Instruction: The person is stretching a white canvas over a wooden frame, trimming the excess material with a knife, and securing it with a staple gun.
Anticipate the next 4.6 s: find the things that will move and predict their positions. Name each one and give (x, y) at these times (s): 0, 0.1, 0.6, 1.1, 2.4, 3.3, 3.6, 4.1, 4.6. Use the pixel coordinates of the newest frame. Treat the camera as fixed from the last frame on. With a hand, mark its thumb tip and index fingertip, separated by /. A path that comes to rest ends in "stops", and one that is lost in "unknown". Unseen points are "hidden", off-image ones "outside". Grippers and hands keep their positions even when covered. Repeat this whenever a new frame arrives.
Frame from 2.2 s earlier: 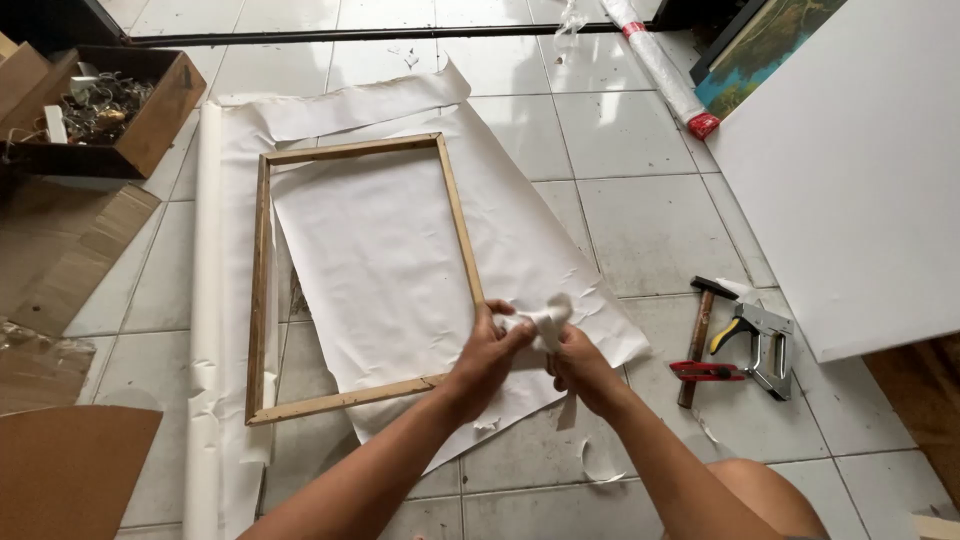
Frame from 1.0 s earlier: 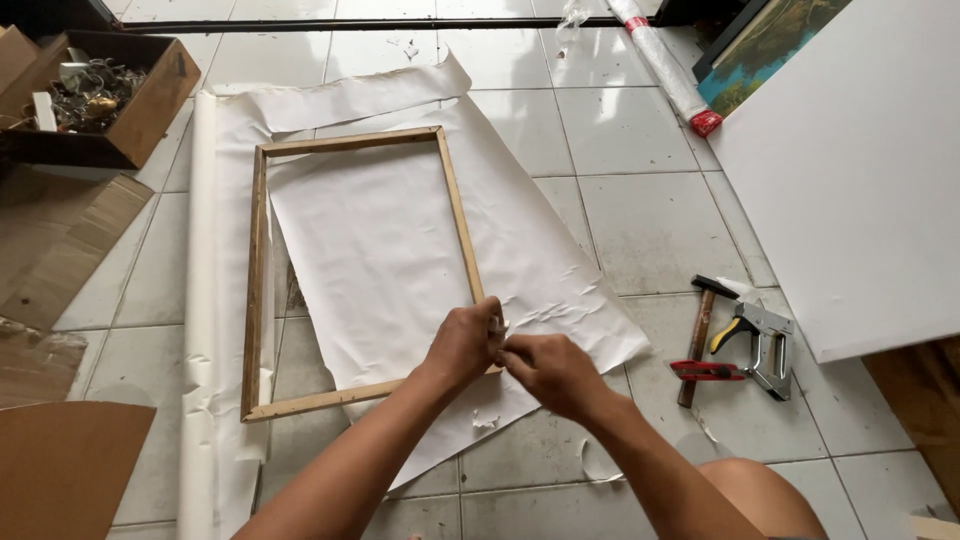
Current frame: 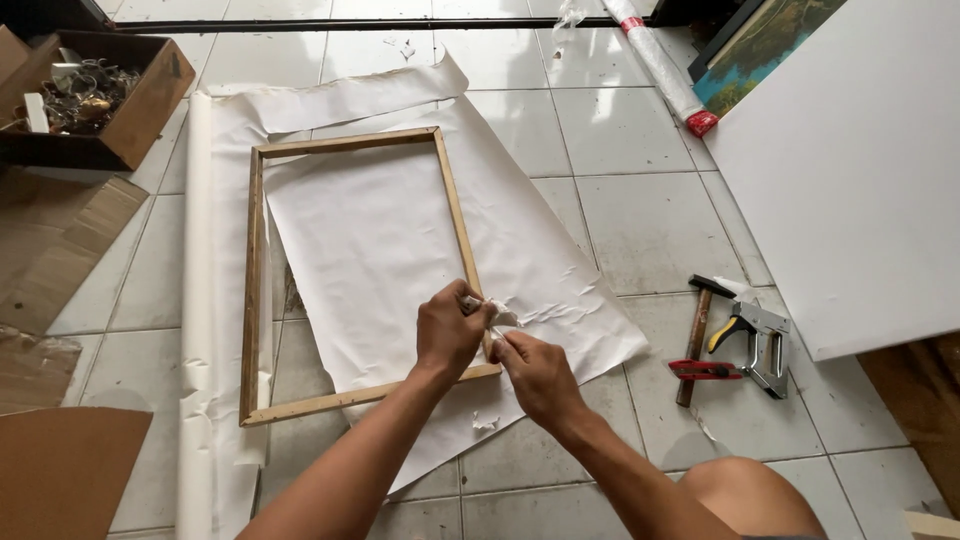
white canvas sheet: (439, 273) (439, 273) (439, 273) (439, 273) (439, 273) (439, 273) (437, 276) (636, 294) (640, 265)
wooden stretcher frame: (363, 266) (363, 266) (363, 266) (363, 266) (363, 266) (360, 262) (352, 258) (346, 254) (357, 230)
crumpled white canvas scrap: (494, 318) (503, 328) (538, 344) (533, 348) (498, 350) hidden hidden hidden hidden
left hand: (491, 308)/(483, 306) (500, 321)/(494, 317) (523, 340)/(529, 330) (512, 341)/(535, 300) (507, 331)/(490, 313) (448, 392)/(449, 366) (450, 358)/(443, 349) (424, 378)/(430, 359) (558, 369)/(552, 387)
right hand: (492, 340)/(491, 364) (509, 342)/(519, 358) (538, 307)/(530, 326) (522, 324)/(516, 334) (480, 368)/(491, 370) (557, 316)/(564, 309) (595, 327)/(639, 298) (847, 298)/(824, 297) (832, 303)/(821, 273)

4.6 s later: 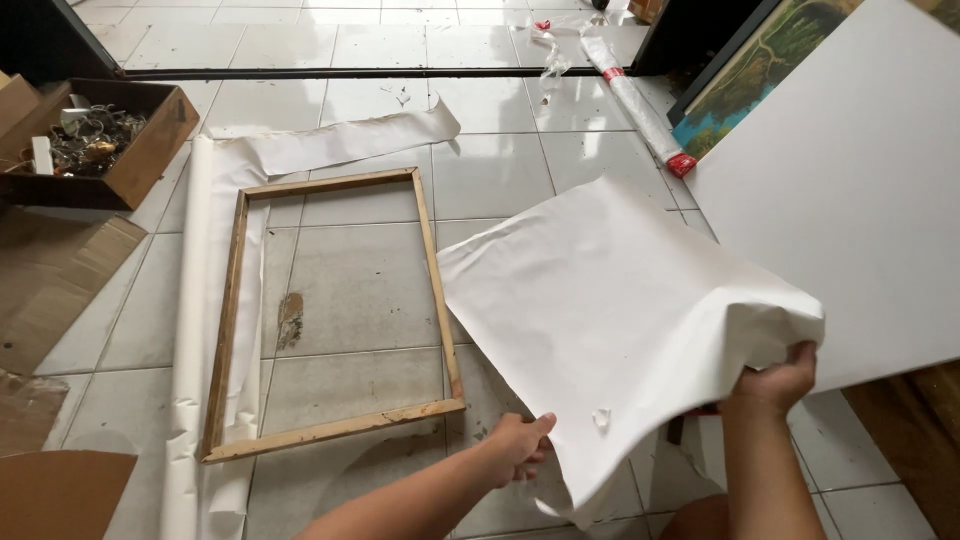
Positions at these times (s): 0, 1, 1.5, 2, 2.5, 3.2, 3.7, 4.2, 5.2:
white canvas sheet: (622, 315) (371, 291) (419, 300) (347, 292) (364, 318) (335, 316) (331, 310) (333, 308) (349, 306)
left hand: (548, 417)/(544, 435) (223, 380)/(208, 397) (299, 391)/(289, 387) (260, 424)/(207, 415) (470, 488)/(476, 395) (386, 378)/(391, 374) (396, 376)/(401, 380) (409, 377)/(409, 389) (469, 401)/(430, 346)
right hand: (813, 348)/(801, 318) (494, 368)/(482, 357) (574, 372)/(562, 387) (516, 355)/(508, 351) (507, 403)/(509, 416) (502, 317)/(495, 309) (495, 307)/(496, 309) (490, 314)/(493, 314) (513, 312)/(511, 320)

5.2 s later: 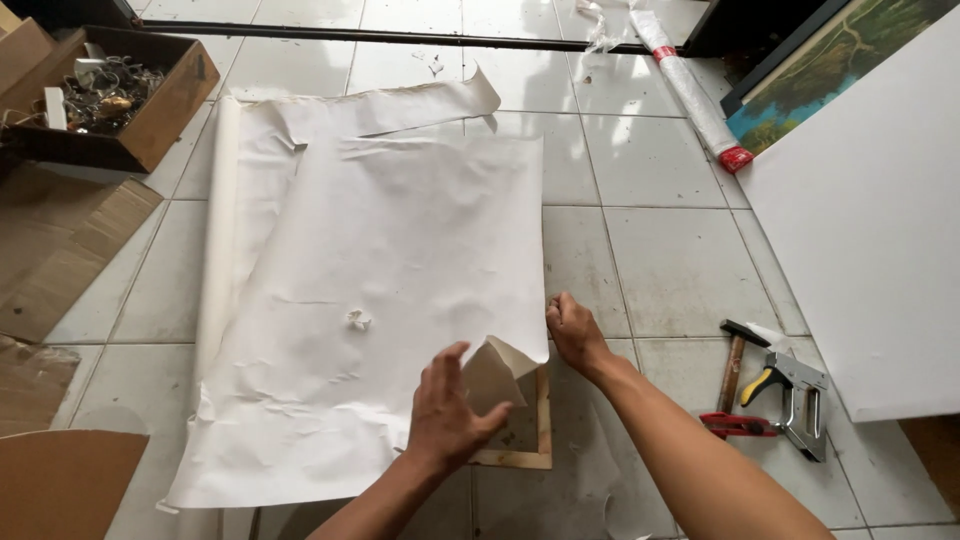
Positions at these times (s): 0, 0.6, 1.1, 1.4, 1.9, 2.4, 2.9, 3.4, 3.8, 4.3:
white canvas sheet: (390, 300) (398, 285) (396, 286) (392, 286) (439, 305) (450, 298) (451, 260) (455, 276) (477, 276) (490, 272)
wooden stretcher frame: (427, 307) (453, 295) (450, 296) (448, 299) (463, 307) (461, 303) (459, 299) (470, 288) (477, 280) hidden
left hand: (504, 404)/(468, 343) (542, 381)/(526, 333) (537, 383)/(522, 336) (538, 383)/(520, 337) (535, 342)/(533, 319) (320, 337)/(310, 326) (332, 285)/(308, 279) (329, 321)/(305, 337) (371, 403)/(348, 397) (343, 380)/(334, 387)
right hand: (554, 309)/(549, 317) (603, 299)/(605, 313) (543, 304)/(546, 305) (592, 309)/(586, 329) (614, 358)/(588, 354) (581, 365)/(589, 368) (567, 372)/(575, 370) (605, 423)/(615, 418) (641, 391)/(650, 397) (634, 396)/(646, 400)

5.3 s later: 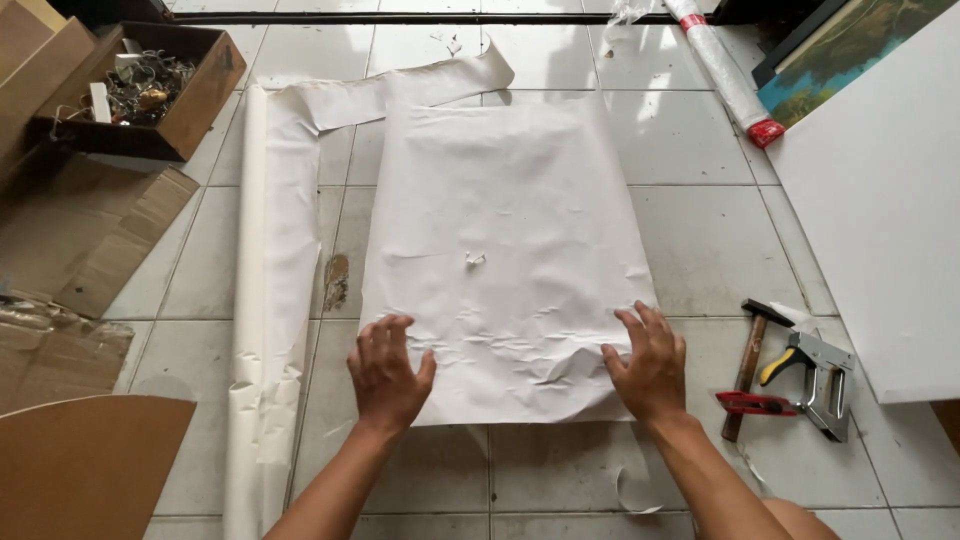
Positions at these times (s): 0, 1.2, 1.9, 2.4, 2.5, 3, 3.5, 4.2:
left hand: (427, 355)/(413, 323) (482, 362)/(463, 320) (355, 356)/(349, 360) (384, 381)/(365, 381) (382, 382)/(366, 382) (491, 418)/(498, 375) (487, 421)/(498, 409) (490, 396)/(494, 383)
right hand: (604, 347)/(616, 313) (585, 370)/(594, 335) (614, 365)/(650, 327) (635, 379)/(647, 376) (633, 377)/(647, 374) (551, 399)/(543, 362) (532, 419)/(521, 406) (537, 401)/(535, 381)

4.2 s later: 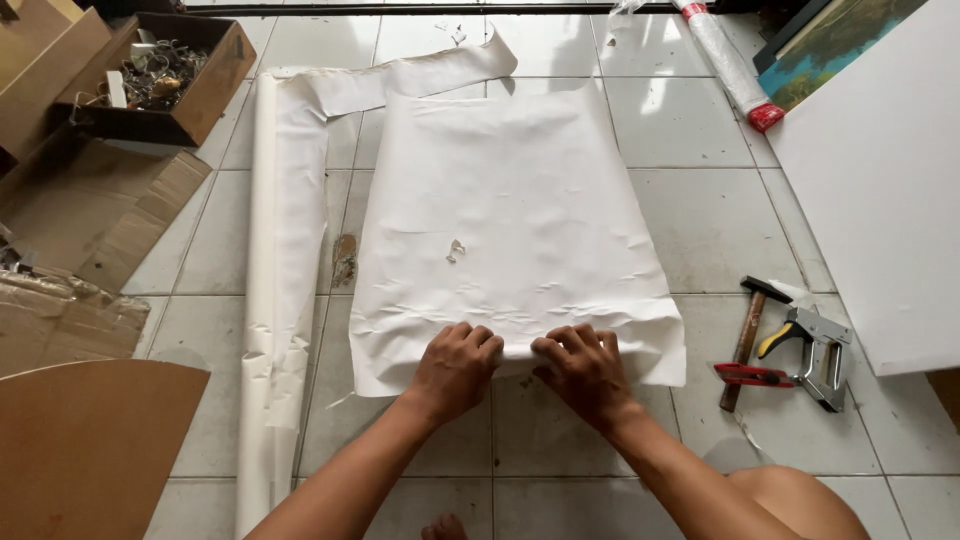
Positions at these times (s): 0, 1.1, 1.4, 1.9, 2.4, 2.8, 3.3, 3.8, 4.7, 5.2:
white canvas sheet: (504, 234) (489, 235) (494, 233) (495, 233) (501, 234) (496, 232) (502, 217) (507, 218) (521, 198) (594, 121)
left hand: (493, 360)/(496, 347) (433, 356)/(415, 322) (429, 348)/(398, 314) (420, 329)/(399, 298) (393, 348)/(368, 353) (394, 361)/(373, 357) (393, 326)/(383, 318) (406, 335)/(396, 327) (535, 289)/(526, 269) (615, 84)/(570, 110)
right hand: (537, 365)/(535, 345) (578, 352)/(588, 316) (597, 347)/(609, 312) (591, 341)/(612, 310) (625, 330)/(663, 319) (620, 345)/(640, 350) (724, 317)/(676, 317) (548, 319)/(549, 335) (577, 283)/(558, 281) (618, 127)/(592, 167)

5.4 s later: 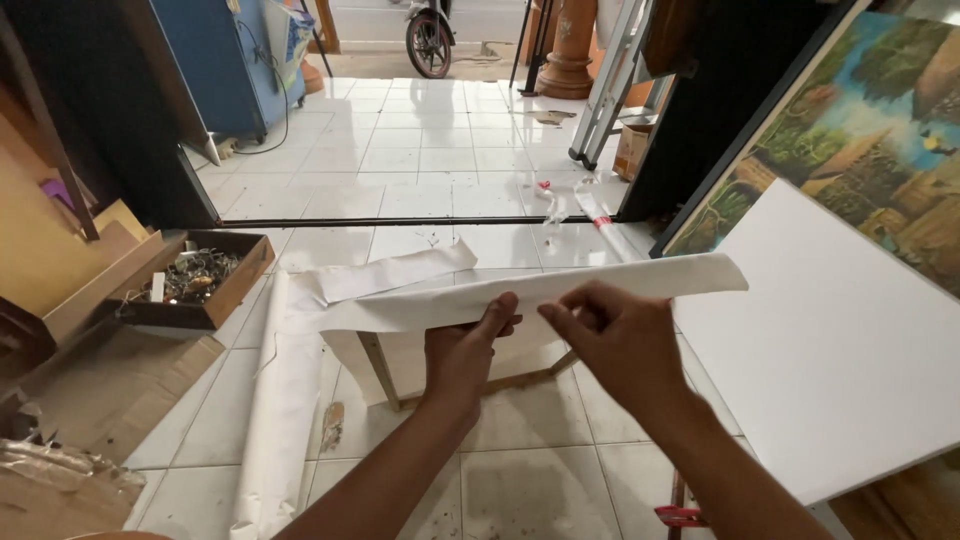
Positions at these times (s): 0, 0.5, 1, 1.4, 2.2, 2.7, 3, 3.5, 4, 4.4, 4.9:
white canvas sheet: (510, 315) (445, 304) (478, 294) (478, 291) (498, 292) (503, 293) (493, 283) (473, 289) (461, 294) stops
wooden stretcher frame: (473, 357) (469, 320) (480, 318) (480, 314) (487, 308) (494, 303) (487, 310) (474, 317) stops
metal staple gun with yellow-black handle: (721, 493) (721, 493) (721, 493) (721, 493) (721, 493) (759, 496) (729, 442) (561, 309) (528, 253) (525, 244) (525, 262)
left hand: (513, 294)/(509, 309) (563, 287)/(537, 312) (508, 220)/(515, 195) (503, 220)/(506, 193) (515, 223)/(517, 198) (518, 231)/(521, 205) (514, 227)/(521, 205) (491, 219)/(497, 196) (488, 220)/(491, 196) (483, 213)/(487, 193) (478, 215)/(497, 195)
right hand: (548, 311)/(563, 314) (508, 240)/(513, 218) (508, 229)/(509, 204) (511, 220)/(510, 190) (709, 521)/(725, 509) (710, 497)/(759, 529) (716, 428)/(708, 438) (557, 342)/(546, 313) (518, 268)/(526, 262) (513, 241)/(520, 263) (516, 297)/(520, 266)

